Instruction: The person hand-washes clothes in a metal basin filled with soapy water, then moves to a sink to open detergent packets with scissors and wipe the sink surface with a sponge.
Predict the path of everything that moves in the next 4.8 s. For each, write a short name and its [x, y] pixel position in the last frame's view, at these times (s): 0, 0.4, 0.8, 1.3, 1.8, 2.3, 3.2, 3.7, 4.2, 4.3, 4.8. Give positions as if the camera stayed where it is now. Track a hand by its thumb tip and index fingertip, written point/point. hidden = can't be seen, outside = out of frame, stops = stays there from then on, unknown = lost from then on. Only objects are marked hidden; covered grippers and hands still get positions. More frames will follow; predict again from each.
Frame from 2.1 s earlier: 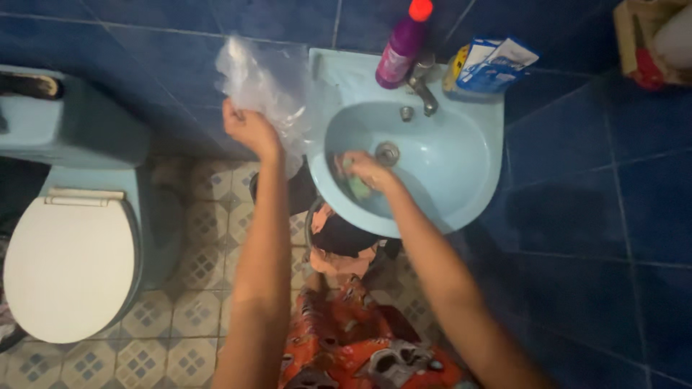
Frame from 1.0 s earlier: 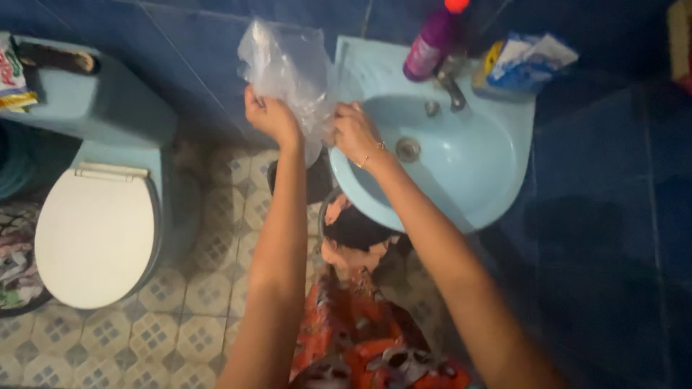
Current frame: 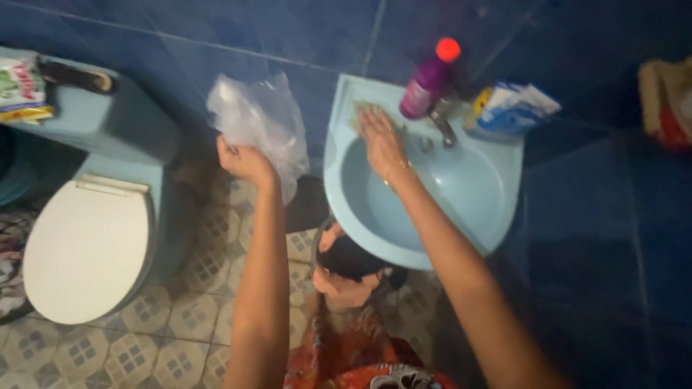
clear plastic bag: [262, 126] [261, 121] [319, 116] [389, 145] [401, 149] [400, 147] [367, 135] [315, 155] [221, 186] [187, 190] [12, 218]
green cleaning cloth: [365, 115] [334, 106] [360, 223] [495, 158] [540, 155] [503, 142] [510, 174] [462, 270] [275, 216] [235, 209] [84, 176]
container of blue and white sachets: [508, 112] [508, 112] [508, 112] [508, 112] [508, 112] [484, 104] [472, 123] stops
left hand: [235, 134]/[236, 125] [237, 133]/[237, 123] [304, 132]/[302, 115] [370, 157]/[370, 138] [381, 161]/[386, 145] [380, 159]/[384, 146] [351, 147]/[346, 131] [292, 161]/[295, 151] [196, 200]/[192, 185] [165, 208]/[163, 194] outside
right hand: [374, 129]/[363, 107] [341, 127]/[325, 117] [387, 223]/[369, 220] [493, 175]/[478, 148] [523, 154]/[523, 148] [487, 137]/[490, 135] [504, 182]/[498, 173] [443, 265]/[437, 241] [300, 195]/[298, 182] [266, 184]/[261, 175] [115, 164]/[110, 154]

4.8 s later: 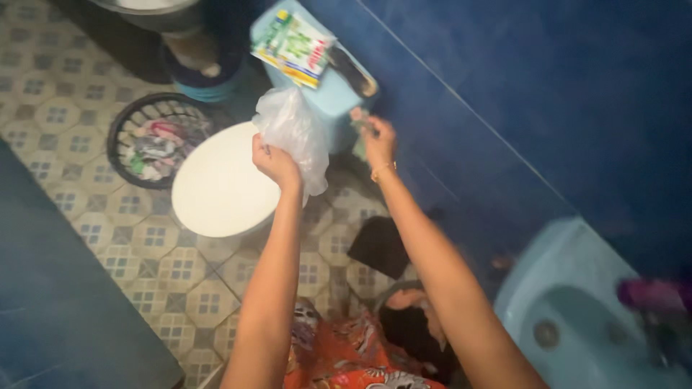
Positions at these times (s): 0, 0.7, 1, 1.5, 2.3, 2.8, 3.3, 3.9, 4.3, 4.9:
clear plastic bag: [294, 132] [282, 107] [295, 112] [296, 74] [531, 180] [527, 185] [528, 180] [533, 179] [415, 119] [375, 36]
green cleaning cloth: [362, 134] [359, 86] stops
Ariel detergent packets: [294, 48] [282, 23] [296, 39] outside [667, 228] [662, 248] [654, 234] [644, 231] stops
left hand: [270, 144]/[272, 130] [253, 89]/[263, 84] [270, 79]/[284, 83] [270, 44]/[287, 43] [534, 173]/[549, 178] [528, 184]/[544, 185] [529, 178]/[542, 176] [528, 169]/[531, 152] [414, 120]/[410, 100] [331, 45]/[329, 29]
right hand: [364, 128]/[367, 118] [308, 51]/[320, 22] [306, 58]/[317, 36] [338, 20]/[346, 7] [648, 228]/[667, 225] [644, 258]/outside [638, 250]/[658, 246] [562, 189]/[580, 179] [430, 114]/[432, 105] [380, 47]/[375, 33]

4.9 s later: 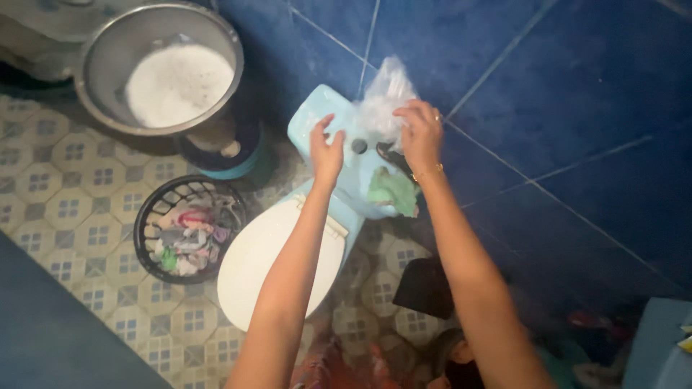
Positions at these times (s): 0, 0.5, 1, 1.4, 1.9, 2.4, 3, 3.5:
clear plastic bag: [385, 103] [383, 124] [346, 88] stops
left hand: [348, 134]/[341, 115] [379, 138]/[376, 120] [510, 147]/[508, 121] outside outside outside outside outside
right hand: [404, 130]/[397, 118] [414, 136]/[416, 126] [550, 175]/[557, 164] outside outside outside outside outside

